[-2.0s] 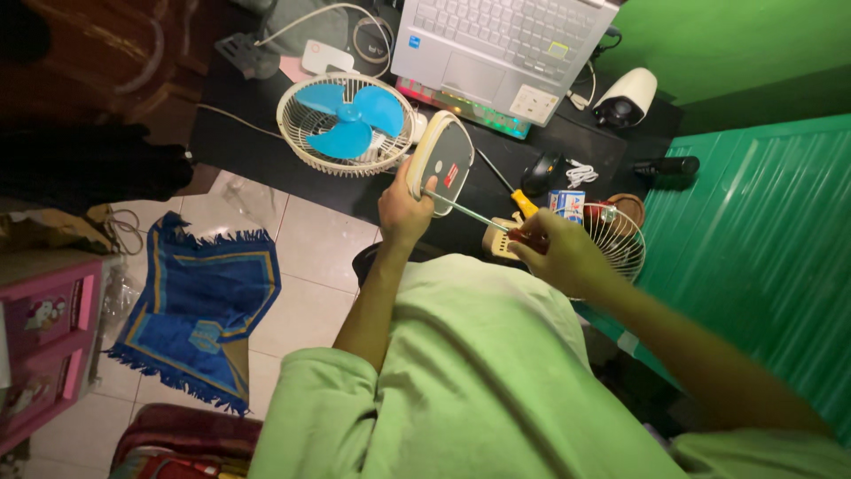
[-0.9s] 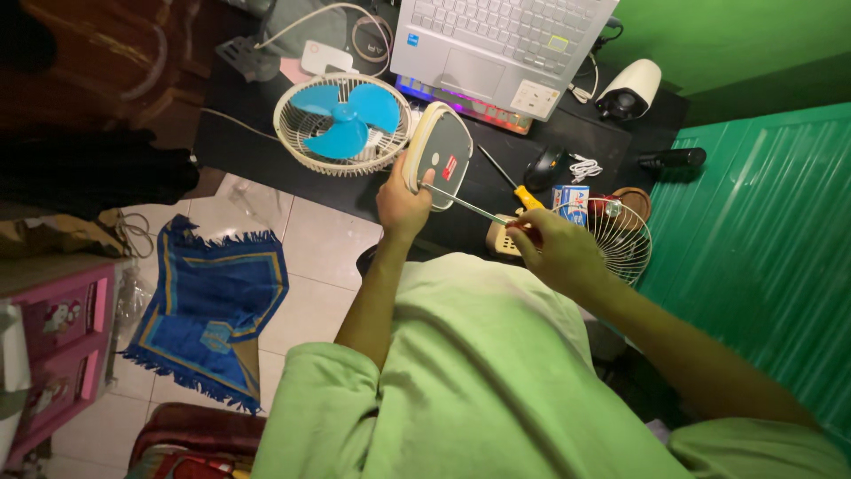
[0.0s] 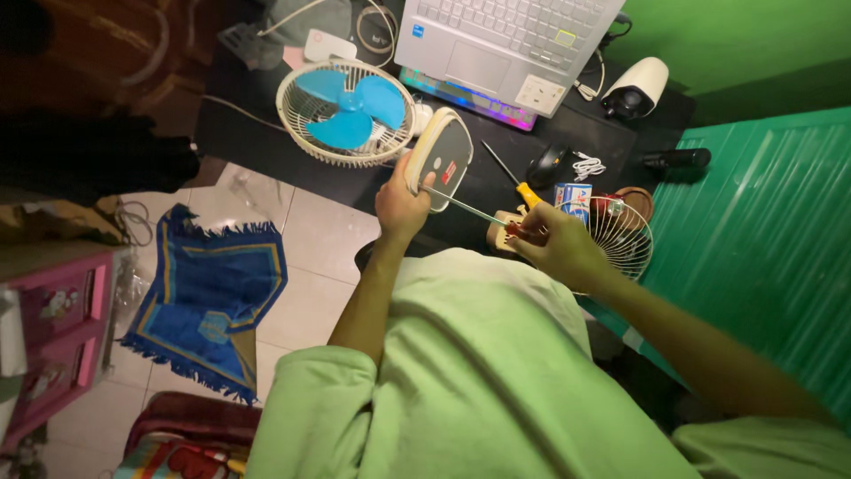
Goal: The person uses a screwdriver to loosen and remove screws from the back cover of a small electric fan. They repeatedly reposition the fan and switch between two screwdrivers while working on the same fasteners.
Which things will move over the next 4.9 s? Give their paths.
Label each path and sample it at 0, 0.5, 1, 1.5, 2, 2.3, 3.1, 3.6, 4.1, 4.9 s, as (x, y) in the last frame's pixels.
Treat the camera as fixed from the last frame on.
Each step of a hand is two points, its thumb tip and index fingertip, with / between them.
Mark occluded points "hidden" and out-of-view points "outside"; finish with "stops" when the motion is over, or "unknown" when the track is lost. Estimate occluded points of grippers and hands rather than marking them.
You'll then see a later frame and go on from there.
right hand: (509, 238)/(520, 229) (503, 234)/(518, 227) (502, 240)/(513, 234) (500, 240)/(515, 232) (494, 238)/(507, 228) (499, 231)/(504, 229) (494, 231)/(504, 231) (491, 239)/(498, 236) (491, 224)/(480, 226) (483, 239)/(476, 224)

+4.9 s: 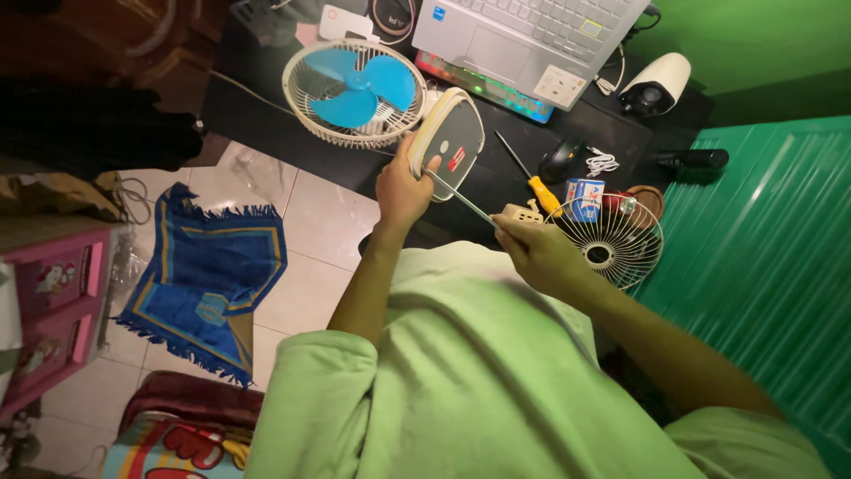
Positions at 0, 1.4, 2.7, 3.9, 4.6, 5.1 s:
small cream electric fan with blue blades: (394, 113) (396, 112) (392, 111) (391, 108) (377, 103) (377, 102)
red-handled screwdriver: (489, 220) (483, 222) (493, 218) (493, 213) (504, 145) (488, 145)
left hand: (439, 160)/(418, 130) (440, 161)/(420, 131) (443, 158)/(424, 129) (440, 158)/(420, 130) (404, 144)/(388, 118) (403, 140)/(385, 114)
right hand: (496, 235)/(491, 219) (499, 233)/(492, 231) (503, 237)/(501, 226) (504, 219)/(490, 220) (508, 170)/(510, 155) (491, 160)/(494, 147)

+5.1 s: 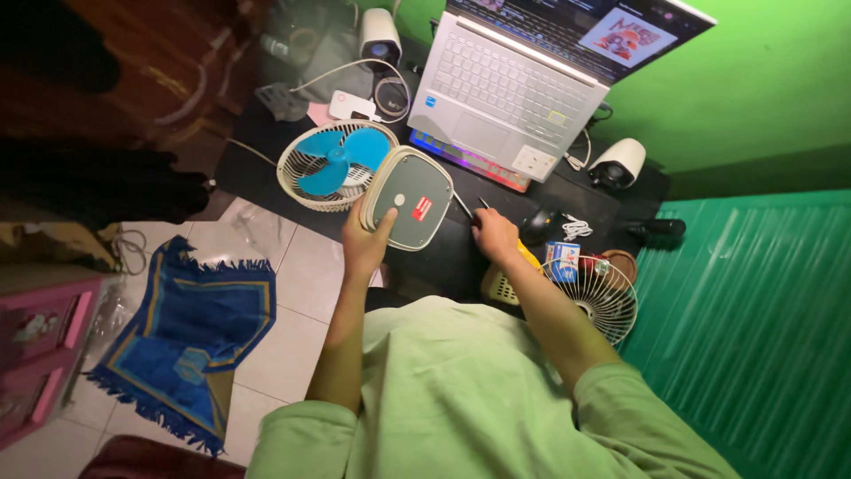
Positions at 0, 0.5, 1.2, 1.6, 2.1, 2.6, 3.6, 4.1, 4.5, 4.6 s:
small cream electric fan with blue blades: (371, 180) (363, 185) (361, 188) (359, 189) (357, 189) (355, 188) (355, 186) (359, 186) (362, 183) (365, 181)
yellow-handled screwdriver: (519, 246) (503, 232) (475, 240) (434, 262) (398, 260) (394, 260) (416, 262) (426, 261) (480, 248) (504, 229)
left hand: (393, 211)/(378, 190) (388, 213)/(371, 189) (390, 225)/(365, 191) (386, 225)/(365, 189) (386, 226)/(364, 188) (386, 227)/(364, 187) (391, 224)/(367, 186) stops
right hand: (473, 227)/(475, 216) (514, 250)/(519, 234) (511, 253)/(504, 233) (486, 275)/(481, 255) (459, 270)/(455, 249) (455, 271)/(450, 248) (459, 279)/(457, 253) (455, 277)/(457, 255) (504, 258)/(498, 248) (516, 244)/(513, 232)

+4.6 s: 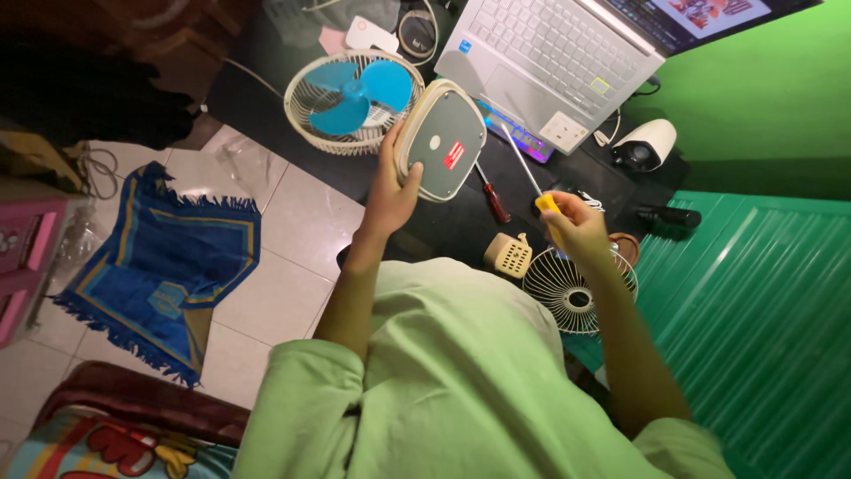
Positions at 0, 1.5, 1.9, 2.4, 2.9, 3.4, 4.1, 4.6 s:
small cream electric fan with blue blades: (394, 120) (385, 123) (390, 124) (384, 127) (382, 126) (381, 125) (392, 135) (409, 139)
red-handled screwdriver: (485, 184) (518, 203) (504, 226) (480, 215) (478, 212) (472, 211) (490, 223) (507, 231)
yellow-handled screwdriver: (540, 194) (507, 170) stops
left hand: (417, 165)/(400, 122) (415, 170)/(393, 130) (416, 173)/(396, 127) (418, 177)/(397, 135) (419, 177)/(399, 134) (421, 175)/(404, 130) (437, 185)/(421, 140) (458, 187)/(452, 151)
right hand: (542, 213)/(538, 199) (524, 225)/(525, 213) (531, 255)/(532, 232) (507, 238)/(507, 214) (508, 237)/(505, 213) (502, 240)/(494, 220) (517, 252)/(516, 234) (526, 262)/(517, 239)

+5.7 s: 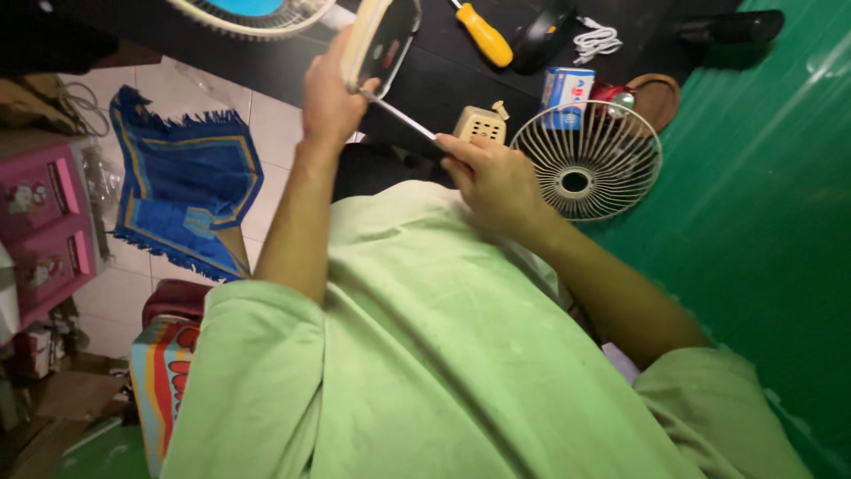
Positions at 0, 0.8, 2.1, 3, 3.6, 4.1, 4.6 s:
small cream electric fan with blue blades: (303, 19) (302, 9) (312, 13) (306, 13) (289, 1) outside (286, 6)
red-handled screwdriver: (428, 134) (421, 140) (414, 136) (412, 133) (466, 86) (440, 25) (425, 15)
left hand: (374, 86)/(347, 26) (375, 79)/(347, 24) (371, 72)/(350, 35) (370, 76)/(350, 39) (380, 101)/(353, 56) (378, 115)/(343, 63) (357, 115)/(339, 88)
right hand: (444, 165)/(438, 141) (433, 169)/(432, 145) (423, 141)/(420, 146) (420, 139)/(419, 153) (467, 104)/(459, 95) (444, 46)/(441, 16) (441, 50)/(432, 15)

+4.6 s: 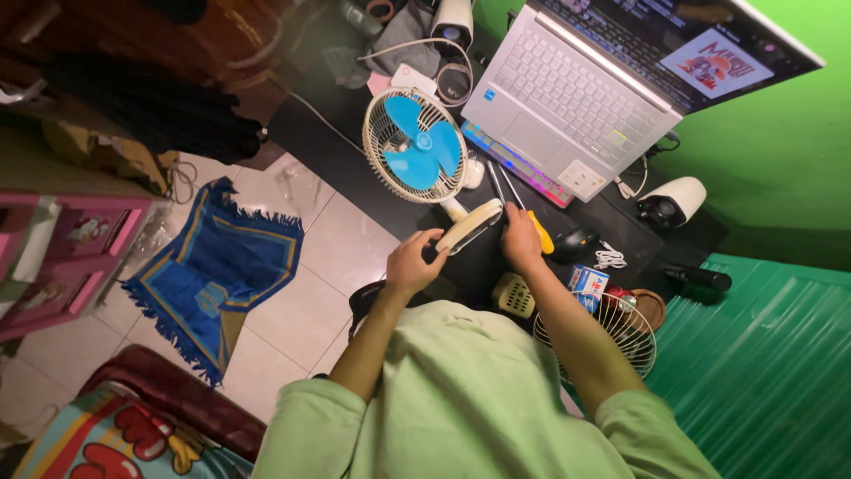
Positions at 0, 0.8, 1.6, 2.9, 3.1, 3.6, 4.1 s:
small cream electric fan with blue blades: (432, 174) (428, 176) (434, 177) (415, 160) (414, 165) (401, 166) (400, 167)
red-handled screwdriver: (503, 202) (501, 212) (542, 254) (522, 190) (500, 187) (499, 174) (501, 243)
left hand: (449, 252)/(442, 230) (450, 249)/(443, 222) (460, 249)/(453, 225) (417, 202)/(408, 182) (411, 203)/(402, 182) (390, 203)/(382, 180) (413, 214)/(401, 181)
right hand: (506, 227)/(508, 204) (502, 238)/(507, 210) (542, 271)/(546, 262) (502, 216)/(505, 211) (483, 208)/(486, 202) (476, 205)/(481, 199) (498, 264)/(505, 243)

